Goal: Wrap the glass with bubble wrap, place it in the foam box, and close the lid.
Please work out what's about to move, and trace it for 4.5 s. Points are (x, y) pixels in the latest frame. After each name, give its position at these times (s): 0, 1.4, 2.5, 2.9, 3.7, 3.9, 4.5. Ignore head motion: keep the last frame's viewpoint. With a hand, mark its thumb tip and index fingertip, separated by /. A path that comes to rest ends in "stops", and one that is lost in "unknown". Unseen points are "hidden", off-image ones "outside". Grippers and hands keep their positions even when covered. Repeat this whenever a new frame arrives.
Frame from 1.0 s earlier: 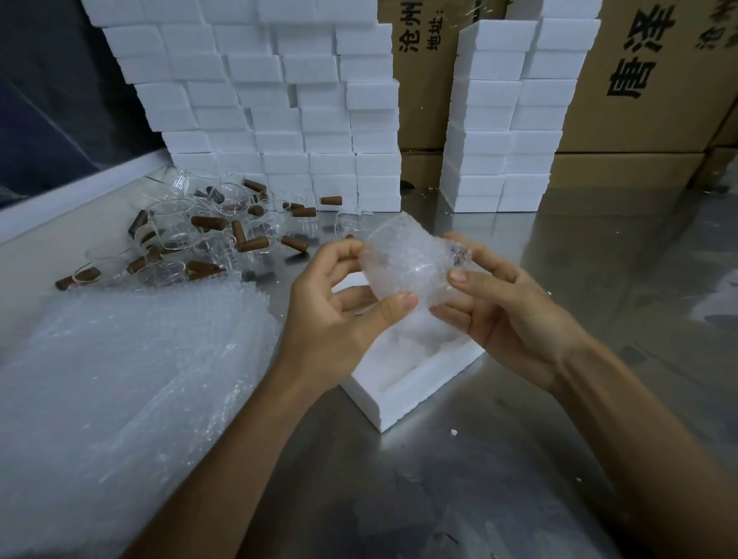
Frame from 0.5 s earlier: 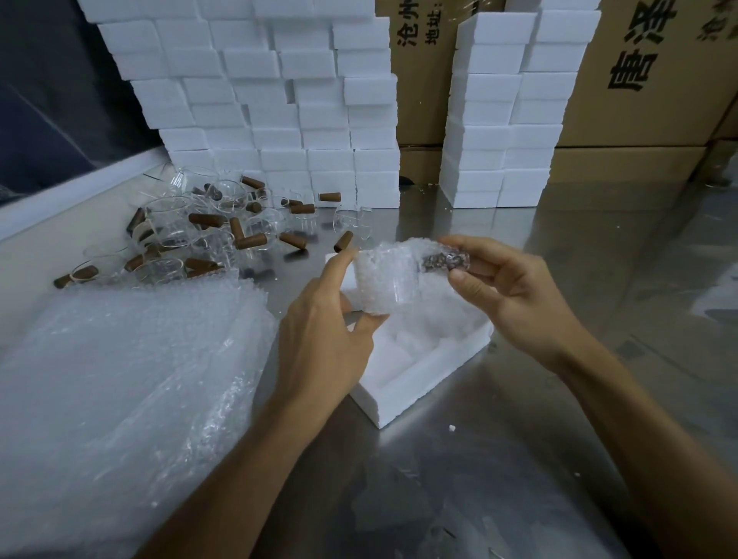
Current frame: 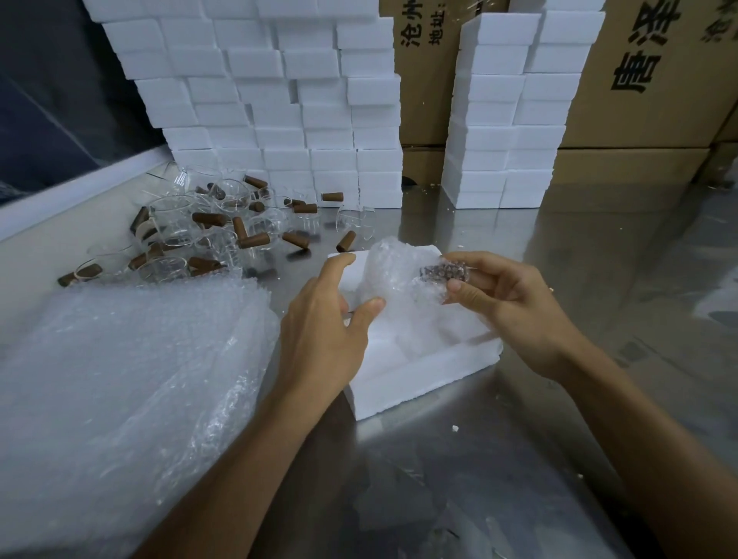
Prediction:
bubble-wrapped glass cup with wooden handle: (404, 282) (400, 307) (402, 310) (400, 311) (392, 310) (392, 310) hidden
white foam box lid: (362, 264) (362, 264) (362, 264) (362, 264) (399, 266) (401, 267) (423, 276)
left hand: (381, 293)/(353, 247) (398, 325)/(377, 325) (412, 324)/(383, 278) (411, 305)/(380, 277) (326, 268)/(328, 264) (326, 268)/(336, 265) (323, 246)/(324, 278)
right hand: (452, 285)/(442, 261) (441, 309)/(423, 296) (433, 310)/(433, 315) (431, 310)/(432, 291) (452, 269)/(455, 260) (455, 267)/(458, 258) (509, 241)/(499, 273)

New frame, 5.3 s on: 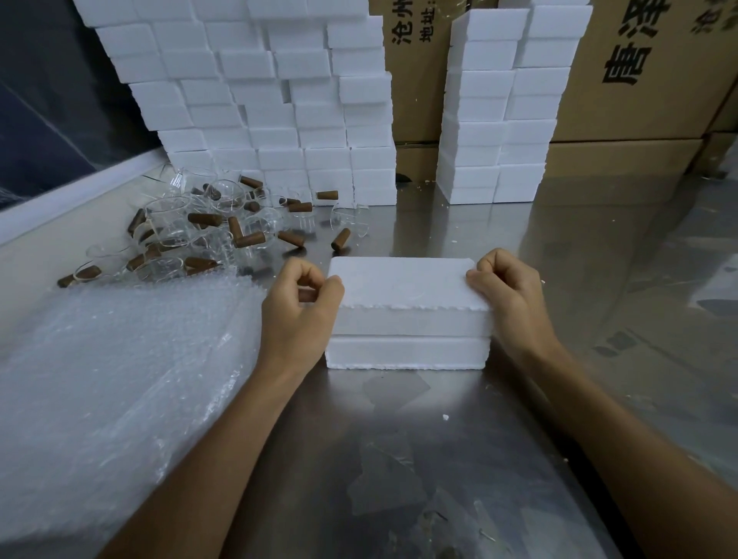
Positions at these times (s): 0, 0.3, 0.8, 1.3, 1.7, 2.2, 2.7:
white foam box base: (407, 350) (407, 350) (409, 358) (417, 361) (407, 330) (458, 190) hidden
white foam box lid: (407, 293) (408, 298) (407, 299) (414, 300) (400, 277) (442, 172) hidden
left hand: (333, 278)/(326, 289) (333, 283)/(349, 267) (326, 276)/(343, 255) (337, 280)/(339, 322) (396, 261)/(326, 270) (389, 166)/(398, 196) unknown
right hand: (470, 274)/(485, 290) (460, 274)/(439, 261) (466, 282)/(446, 271) (447, 346)/(447, 270) (426, 338)/(449, 253) (462, 259)/(484, 161) unknown

